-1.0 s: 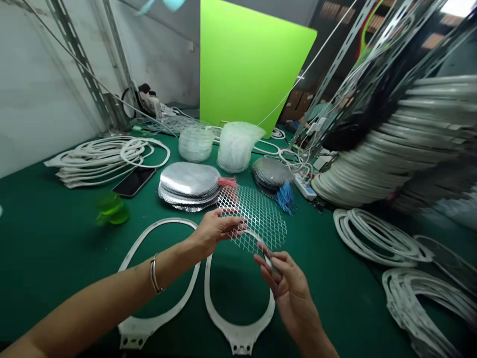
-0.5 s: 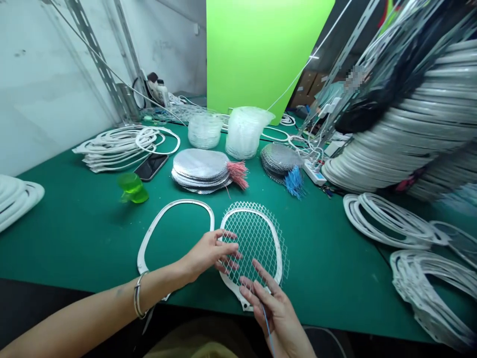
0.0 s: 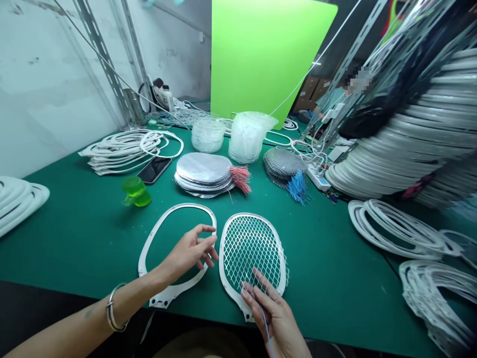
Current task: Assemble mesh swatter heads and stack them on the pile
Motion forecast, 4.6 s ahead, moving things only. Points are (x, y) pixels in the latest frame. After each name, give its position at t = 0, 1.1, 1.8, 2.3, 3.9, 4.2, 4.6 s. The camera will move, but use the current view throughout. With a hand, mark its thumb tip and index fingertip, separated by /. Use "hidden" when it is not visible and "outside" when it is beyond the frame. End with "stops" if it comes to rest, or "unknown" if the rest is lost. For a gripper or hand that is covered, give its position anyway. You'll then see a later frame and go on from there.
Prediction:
clear plastic spacer grid: hidden hidden hidden hidden (249, 113) (257, 159) (254, 251)
left hand: (219, 233)/(215, 230) (249, 266)/(251, 241) (250, 353)/(263, 352) (251, 357)/outside unknown
right hand: (253, 282)/(256, 272) (273, 311)/(263, 311) (252, 289)/(242, 253) (250, 304)/(243, 252) (254, 106)/(259, 107) (260, 170)/(249, 171) (272, 284)/(252, 285)

